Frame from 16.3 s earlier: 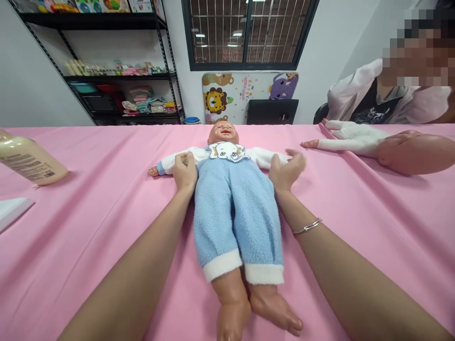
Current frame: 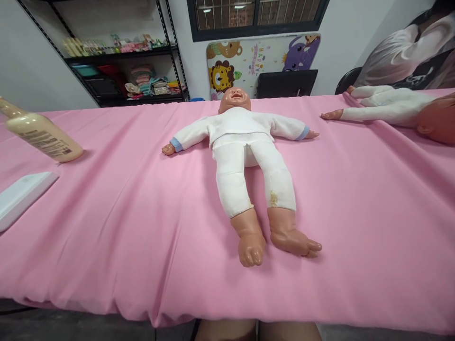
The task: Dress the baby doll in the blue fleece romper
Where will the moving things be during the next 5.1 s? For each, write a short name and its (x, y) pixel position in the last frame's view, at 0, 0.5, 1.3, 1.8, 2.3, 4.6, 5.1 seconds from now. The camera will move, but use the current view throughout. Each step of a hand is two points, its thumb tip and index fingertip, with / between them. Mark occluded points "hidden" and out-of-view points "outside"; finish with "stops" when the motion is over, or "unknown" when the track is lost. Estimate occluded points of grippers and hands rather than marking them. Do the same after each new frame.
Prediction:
blue fleece romper: hidden hidden (254, 209) (244, 194) (252, 212) (237, 199) (244, 183)

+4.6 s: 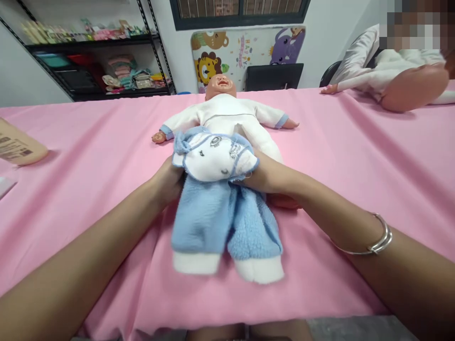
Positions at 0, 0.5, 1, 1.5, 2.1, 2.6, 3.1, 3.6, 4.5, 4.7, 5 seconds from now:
blue fleece romper: (222, 201) (230, 183) (229, 173) (229, 167) (225, 163) (223, 165) (221, 165) (233, 180) (234, 193) (234, 200) (236, 204)
left hand: (208, 139)/(215, 147) (204, 146)/(202, 157) (206, 127)/(210, 129) (228, 152)/(213, 139) (223, 158)/(219, 139) (201, 141)/(199, 142) unknown
right hand: (224, 181)/(211, 155) (231, 164)/(218, 146) (235, 163)/(231, 151) (230, 148)/(225, 131) (238, 136)/(237, 133) (232, 154)/(222, 143) (232, 138)/(231, 137) (243, 130)/(247, 129) (259, 133)/(261, 137) (289, 105)/(268, 108) unknown

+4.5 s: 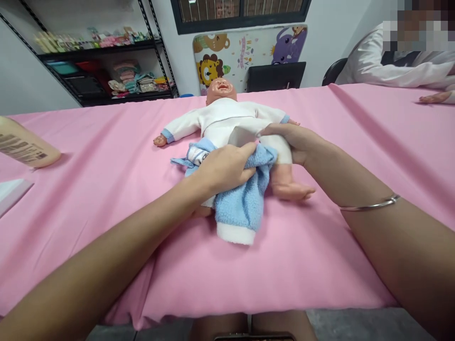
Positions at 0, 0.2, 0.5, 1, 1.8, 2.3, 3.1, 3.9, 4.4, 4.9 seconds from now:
blue fleece romper: (235, 189) (234, 195) (236, 198) (238, 198) (236, 170) (237, 173) (237, 170) (230, 168) (233, 171) (228, 166)
left hand: (250, 168)/(250, 158) (256, 176)/(257, 178) (269, 169)/(268, 181) (270, 155)/(269, 166) (229, 136)/(237, 138) (235, 145)/(236, 141) (240, 150)/(245, 136) (228, 140)/(231, 128) (234, 146)/(239, 144) (223, 136)/(216, 118)
right hand: (257, 131)/(259, 135) (285, 104)/(265, 108) unknown

